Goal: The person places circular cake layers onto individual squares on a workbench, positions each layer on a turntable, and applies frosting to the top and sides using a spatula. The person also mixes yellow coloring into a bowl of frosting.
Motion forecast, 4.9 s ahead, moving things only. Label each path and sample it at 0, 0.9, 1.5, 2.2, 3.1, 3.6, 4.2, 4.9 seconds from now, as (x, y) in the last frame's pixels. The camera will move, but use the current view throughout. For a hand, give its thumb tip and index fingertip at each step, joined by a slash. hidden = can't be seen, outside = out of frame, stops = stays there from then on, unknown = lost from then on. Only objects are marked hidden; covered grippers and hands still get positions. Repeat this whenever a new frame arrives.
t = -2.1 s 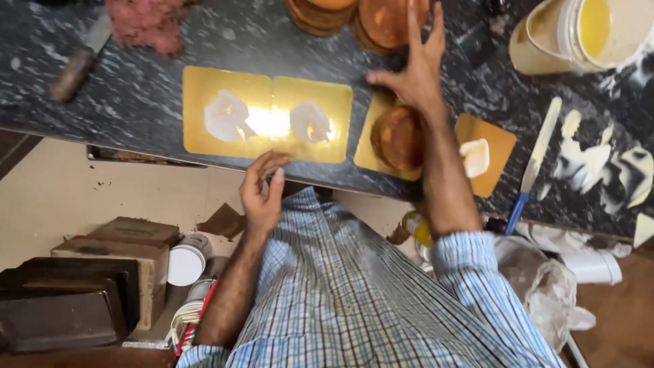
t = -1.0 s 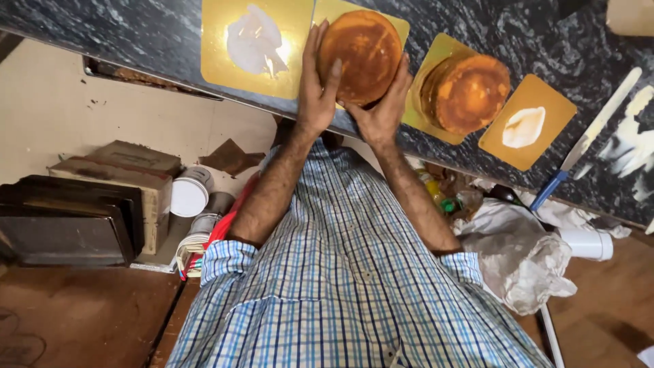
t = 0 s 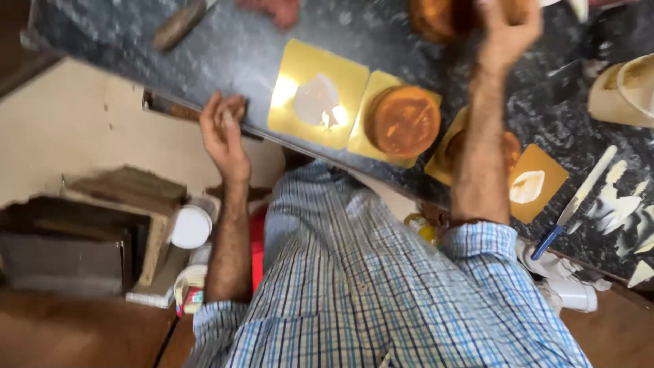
round layered sponge cake: (441, 17) (442, 10) (443, 4) (562, 183) (527, 176) (485, 162) (498, 155) (510, 151)
round layered sponge cake: (503, 153) (503, 153) (503, 153) (503, 153) (503, 153) (472, 174) (458, 160) (496, 142)
round layered sponge cake: (508, 10) (300, 80) (348, 99) (328, 96) stops
square gold cake board: (531, 184) (531, 184) (531, 184) (531, 184) (531, 184) (531, 184) (531, 184) (493, 144)
left hand: (233, 115)/(220, 92) (280, 85)/(264, 49) (368, 128)/(350, 77) (574, 250)/(590, 208) (582, 232)/(595, 195) (485, 213)/(510, 159) (470, 194)/(499, 152) (352, 164)/(329, 149)
right hand: outside (287, 144)/(319, 78) (422, 28)/outside (574, 209)/outside (519, 223)/(566, 184) (507, 216)/(547, 186) (506, 211)/(537, 174) (538, 175)/(550, 164)

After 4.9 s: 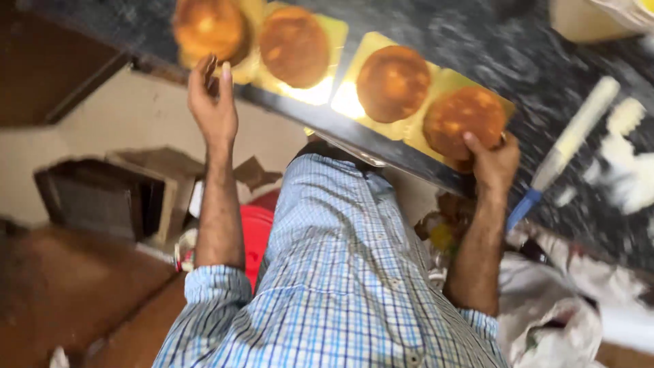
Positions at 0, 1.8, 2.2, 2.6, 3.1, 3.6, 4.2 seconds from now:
round layered sponge cake: (464, 124) (569, 219) (579, 234) (599, 207) (537, 113) stops
square gold cake board: (457, 123) (542, 202) (555, 215) (586, 193) (548, 118) stops
round black cake turntable: hidden hidden outside (513, 130) (513, 121) (470, 101) (474, 98)
blue-handled icing spatula: (563, 151) (563, 151) (563, 151) (563, 151) (613, 187) outside outside
right hand: (466, 134)/(490, 128) (578, 245)/(587, 226) (605, 261)/(612, 225) (618, 226)/(648, 187) (596, 203)/(647, 210) outside outside

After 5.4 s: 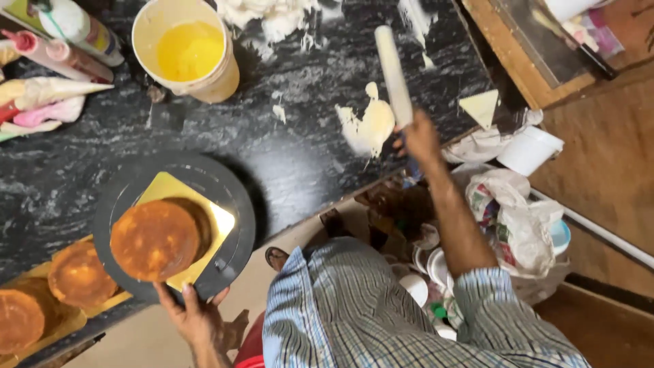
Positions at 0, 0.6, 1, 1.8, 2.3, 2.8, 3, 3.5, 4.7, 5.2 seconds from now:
round black cake turntable: (174, 227) (177, 234) (167, 205) (169, 213) (173, 201) (201, 213) (209, 214) (188, 208) (221, 200) (225, 202)
blue-handled icing spatula: (400, 102) (396, 54) (407, 146) (386, 136) (341, 160) (399, 150) (371, 165) (423, 152) (261, 210) (261, 210)
left hand: (185, 288)/(155, 277) (195, 284)/(162, 278) (172, 265)/(142, 254) (172, 267)/(144, 251) (178, 257)/(150, 243) (233, 261)/(187, 249) (229, 259)/(187, 249) (186, 265)/(142, 269) (204, 247)/(198, 240) (263, 243)/(259, 232)
right hand: (408, 127)/(402, 113) (397, 60)/(403, 35) (431, 175)/(416, 158) (412, 163)/(402, 141) (356, 184)/(356, 164) (402, 189)/(403, 162) (377, 204)/(376, 186) (451, 189)/(439, 170) (308, 247)/(288, 230) (303, 246)/(285, 227)

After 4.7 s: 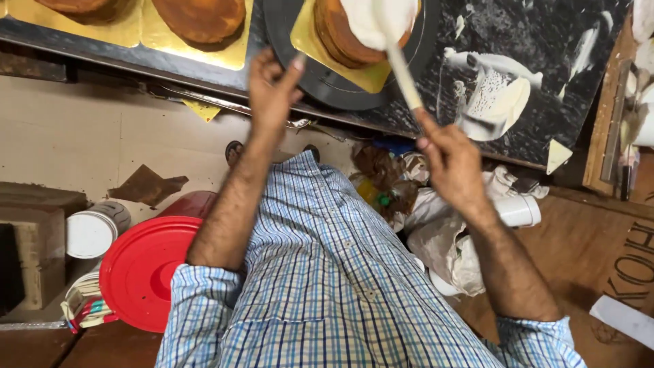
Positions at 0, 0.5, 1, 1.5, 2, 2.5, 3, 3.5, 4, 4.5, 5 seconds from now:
round black cake turntable: (352, 33) (373, 35) (382, 42) (398, 37) (364, 36) (314, 34) (292, 34) (318, 0) (366, 19) (366, 21) (356, 16)
blue-handled icing spatula: (402, 74) (399, 74) (395, 77) (398, 74) (460, 122) outside (380, 32) (515, 57) (454, 81) (420, 47) (340, 77)
left hand: (299, 62)/(275, 52) (369, 106)/(350, 96) (361, 110)/(338, 93) (351, 103)/(333, 90) (316, 85)/(304, 80) (362, 104)/(368, 106) (290, 47)/(262, 39) (292, 61)/(271, 50) (300, 63)/(280, 51) (297, 53)/(278, 36) (320, 107)/(297, 89)
right hand: (419, 140)/(418, 111) (411, 137)/(412, 107) (408, 132)/(407, 104) (399, 143)/(404, 108) (430, 139)/(443, 122) outside (470, 48)/(438, 12) (591, 116)/(560, 84) (440, 140)/(452, 117) (426, 113)/(432, 83) (364, 148)/(365, 116)

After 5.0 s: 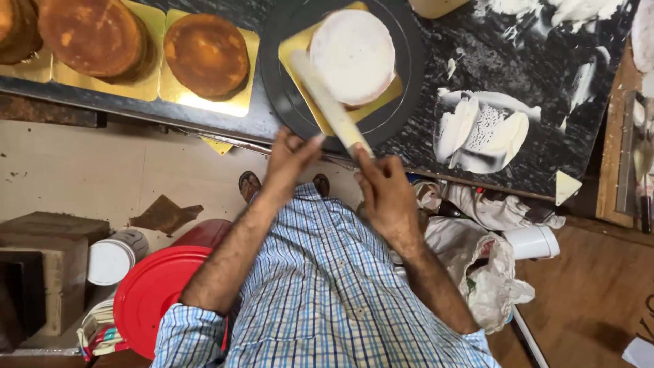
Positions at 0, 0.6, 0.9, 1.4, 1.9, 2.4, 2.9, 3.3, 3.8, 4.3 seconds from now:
round layered sponge cake: (352, 58) (300, 62) (89, 17) hidden hidden hidden hidden hidden hidden hidden
round layered sponge cake: (206, 56) (206, 56) (206, 56) (206, 56) (270, 115) (175, 111) (173, 158) (332, 87) (366, 92) (366, 92)
square gold cake board: (341, 67) (300, 72) (117, 27) hidden hidden hidden hidden hidden hidden hidden
square gold cake board: (208, 64) (208, 64) (208, 64) (208, 64) (208, 64) (167, 125) (176, 157) (319, 95) (352, 97) (352, 97)
round black cake turntable: (341, 67) (293, 86) (293, 86) (293, 86) (293, 86) (293, 86) (293, 86) (293, 86) (349, 107) (347, 103)
blue-handled icing spatula: (335, 114) (387, 79) (369, 86) (426, 131) (476, 174) (470, 186) (450, 172) (458, 168) (406, 118) (381, 135)
left hand: (319, 140)/(301, 124) (267, 111)/(262, 104) (97, 96)/(105, 88) outside (296, 112)/(273, 78) (126, 143)/(146, 145) (147, 200)/(145, 188) (269, 120)/(274, 109) (298, 114)/(270, 88) (314, 153)/(303, 139)
right hand: (357, 178)/(358, 149) (368, 101)/(391, 81) (347, 121)/(363, 107) (410, 138)/(432, 129) (463, 192)/(477, 181) (459, 219)/(466, 204) (445, 209)/(452, 194) (458, 194)/(459, 174) (415, 167)/(416, 141) (394, 191)/(394, 165)

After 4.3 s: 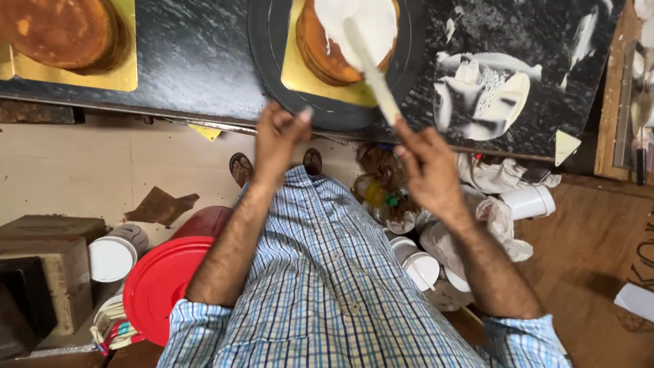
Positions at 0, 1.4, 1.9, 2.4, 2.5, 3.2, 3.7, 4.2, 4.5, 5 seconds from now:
square gold cake board: (335, 49) (335, 49) (335, 49) (335, 49) (335, 49) (335, 49) (335, 49) (335, 49) (335, 49) (281, 49)
round black cake turntable: (337, 49) (354, 51) (349, 50) (349, 48) (344, 46) (310, 53) (296, 72) (303, 71) (321, 74) (285, 59)
blue-handled icing spatula: (378, 87) (385, 89) (385, 90) (360, 90) (367, 90) outside (349, 65) (413, 102) (492, 98) (400, 61)
left hand: (306, 116)/(292, 103) (272, 40)/(254, 31) (290, 76)/(275, 68) (343, 120)/(332, 108) (337, 118)/(324, 104) (340, 119)/(337, 121) (266, 88)/(244, 83) (262, 84)/(233, 69) (269, 89)/(251, 78) (253, 103)/(219, 89)
right hand: (397, 149)/(396, 120) (398, 148)/(398, 120) (400, 138)/(401, 115) (369, 149)/(375, 121) (382, 148)/(381, 119) (482, 15)/(474, 8) (437, 70)/(369, 66) (489, 106)/(457, 91) (496, 153)/(500, 130) (382, 106)/(406, 71)

